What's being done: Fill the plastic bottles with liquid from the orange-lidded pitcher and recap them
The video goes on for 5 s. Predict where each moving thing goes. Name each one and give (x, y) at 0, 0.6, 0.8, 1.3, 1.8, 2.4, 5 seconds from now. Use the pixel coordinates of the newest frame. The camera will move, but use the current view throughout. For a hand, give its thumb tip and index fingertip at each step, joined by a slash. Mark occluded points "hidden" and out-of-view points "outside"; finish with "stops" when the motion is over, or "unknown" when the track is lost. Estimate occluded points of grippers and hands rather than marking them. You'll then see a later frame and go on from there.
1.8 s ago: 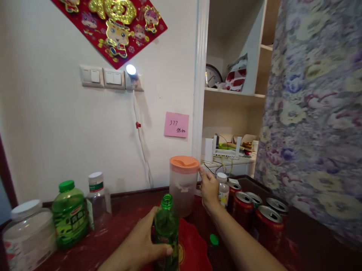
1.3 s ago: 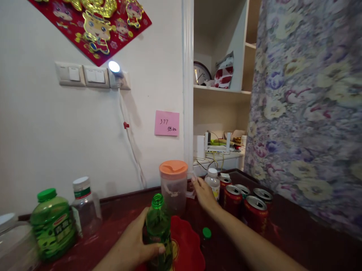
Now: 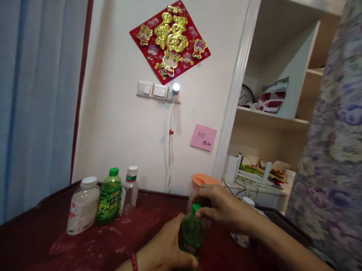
green plastic bottle: (192, 236) (193, 236) (192, 236) (193, 238) (193, 238) (193, 245) (307, 237)
green bottle cap: (196, 208) (199, 208) (199, 209) (198, 211) (199, 208) (198, 207) (266, 209)
left hand: (193, 269)/(194, 232) outside/(195, 232) outside/(195, 233) outside/(197, 232) outside/(196, 232) (196, 267)/(195, 228) (135, 157)/(126, 150)
right hand: (200, 215)/(192, 212) (197, 217)/(193, 203) (204, 213)/(188, 201) (200, 215)/(193, 209) (197, 213)/(198, 211) (196, 211)/(198, 211) outside/(209, 256)

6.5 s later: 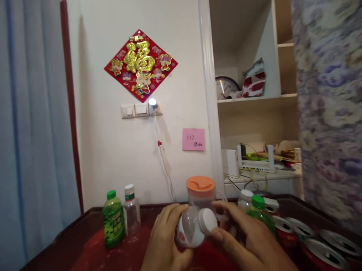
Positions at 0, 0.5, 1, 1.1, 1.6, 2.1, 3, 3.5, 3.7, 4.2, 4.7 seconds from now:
clear pitcher with orange lid: (201, 196) (201, 196) (201, 196) (201, 196) (201, 196) (201, 196) (201, 196) (201, 196) (198, 202) (190, 193) (193, 239)
clear bottle with white and pink label: (192, 227) (187, 230) (190, 232) (191, 234) (191, 244) (198, 259) (200, 258) (194, 253) (194, 252) (194, 253) (194, 258)
white bottle cap: (208, 221) (204, 225) (209, 225) (209, 226) (219, 214) (224, 205) outside outside outside hidden hidden
left hand: (183, 243)/(191, 210) (175, 241)/(188, 210) (178, 244)/(189, 211) (178, 245)/(190, 213) (198, 252)/(191, 216) outside/(201, 236) outside/(201, 238) (196, 265)/(196, 235) (196, 267)/(195, 235) (196, 269)/(195, 235) outside/(194, 242)
right hand: (215, 228)/(208, 212) (216, 243)/(196, 214) (209, 241)/(202, 207) (208, 233)/(210, 230) (218, 223)/(213, 207) (222, 207)/(216, 192) outside/(261, 270) (218, 194)/(219, 197) (218, 194)/(217, 203) (223, 171)/(225, 184) (242, 169)/(262, 184)

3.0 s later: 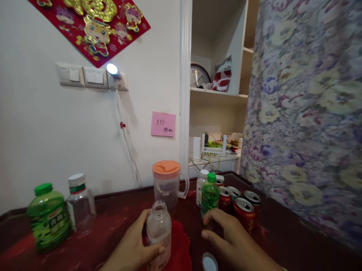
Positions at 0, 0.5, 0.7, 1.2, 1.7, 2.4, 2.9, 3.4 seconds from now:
clear pitcher with orange lid: (167, 184) (167, 184) (161, 185) (152, 176) (136, 226) (115, 247) (110, 244) (107, 245)
clear bottle with white and pink label: (159, 235) (153, 232) (153, 232) (152, 233) (149, 239) (152, 244) stops
left hand: (159, 247)/(161, 218) (154, 243)/(156, 216) (153, 244)/(155, 216) (154, 246)/(155, 217) (152, 253)/(154, 223) (155, 265)/(154, 228) (155, 267)/(155, 228) (157, 269)/(155, 228)
right hand: (205, 232)/(206, 230) (181, 177)/(181, 180) (181, 177)/(179, 185) (187, 156)/(188, 168) (202, 151)/(215, 164) (193, 168)/(203, 169) (183, 167)/(197, 167) (181, 168)/(191, 164)

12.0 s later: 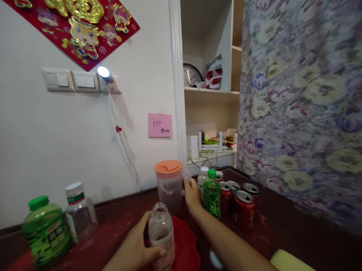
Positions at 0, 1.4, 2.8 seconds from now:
white bottle cap: (215, 259) (175, 192) (166, 214)
left hand: (164, 250)/(165, 216) (162, 258)/(165, 218) (170, 268)/(168, 227)

